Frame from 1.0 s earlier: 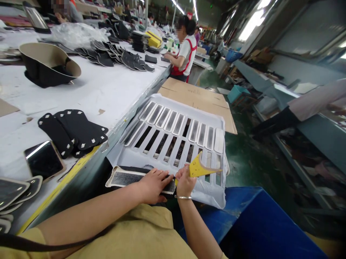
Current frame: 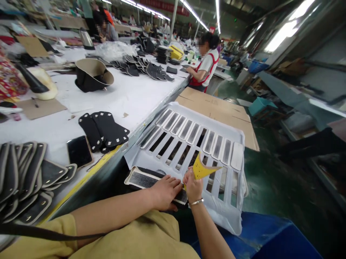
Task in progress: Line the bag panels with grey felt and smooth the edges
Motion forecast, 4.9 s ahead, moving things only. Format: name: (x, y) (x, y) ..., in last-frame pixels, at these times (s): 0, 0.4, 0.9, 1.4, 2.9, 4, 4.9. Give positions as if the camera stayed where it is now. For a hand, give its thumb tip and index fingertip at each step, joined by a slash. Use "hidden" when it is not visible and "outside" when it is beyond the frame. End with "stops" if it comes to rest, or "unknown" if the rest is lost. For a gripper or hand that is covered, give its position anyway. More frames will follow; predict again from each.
yellow plastic scraper: (200, 170) (185, 169) (163, 179) (145, 171) (140, 168) (156, 172) (164, 162)
black bag with grey felt panel: (154, 186) (156, 187) (156, 190) (156, 188) (157, 187) (158, 185) (146, 184)
left hand: (179, 213)/(185, 187) (138, 162)/(144, 153) (127, 160)/(141, 168) (125, 160)/(140, 168) (123, 163)/(134, 165) (128, 165)/(138, 163) (130, 167)/(137, 164)
right hand: (191, 167)/(190, 170) (180, 167)/(178, 173) (163, 174)/(167, 176) (140, 160)/(148, 165) (129, 162)/(139, 162) (148, 160)/(155, 169) unknown

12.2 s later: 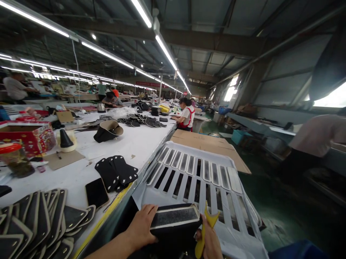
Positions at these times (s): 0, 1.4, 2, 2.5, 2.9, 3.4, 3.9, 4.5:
yellow plastic scraper: hidden (193, 221) (185, 220) (184, 215) (184, 214) (184, 211) (184, 214) (185, 214)
black bag with grey felt panel: (174, 223) (155, 210) (151, 218) (151, 217) (150, 215) (152, 214) (153, 215) (155, 212)
left hand: (154, 244)/(158, 207) (184, 189)/(186, 209) (184, 210)/(186, 215) (179, 207)/(185, 202) (180, 187)/(185, 201) (181, 191)/(185, 202) (179, 194)/(184, 209) (178, 192)/(186, 212)

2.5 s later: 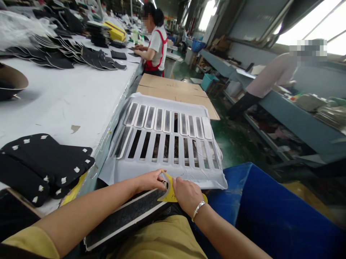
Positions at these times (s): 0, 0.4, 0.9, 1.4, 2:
left hand: (165, 189)/(169, 173) (162, 165)/(169, 172) (163, 166)/(171, 178) (162, 173)/(170, 185) (160, 170)/(173, 189)
right hand: (174, 179)/(178, 186) (172, 178)/(176, 184) (169, 175)/(174, 180) stops

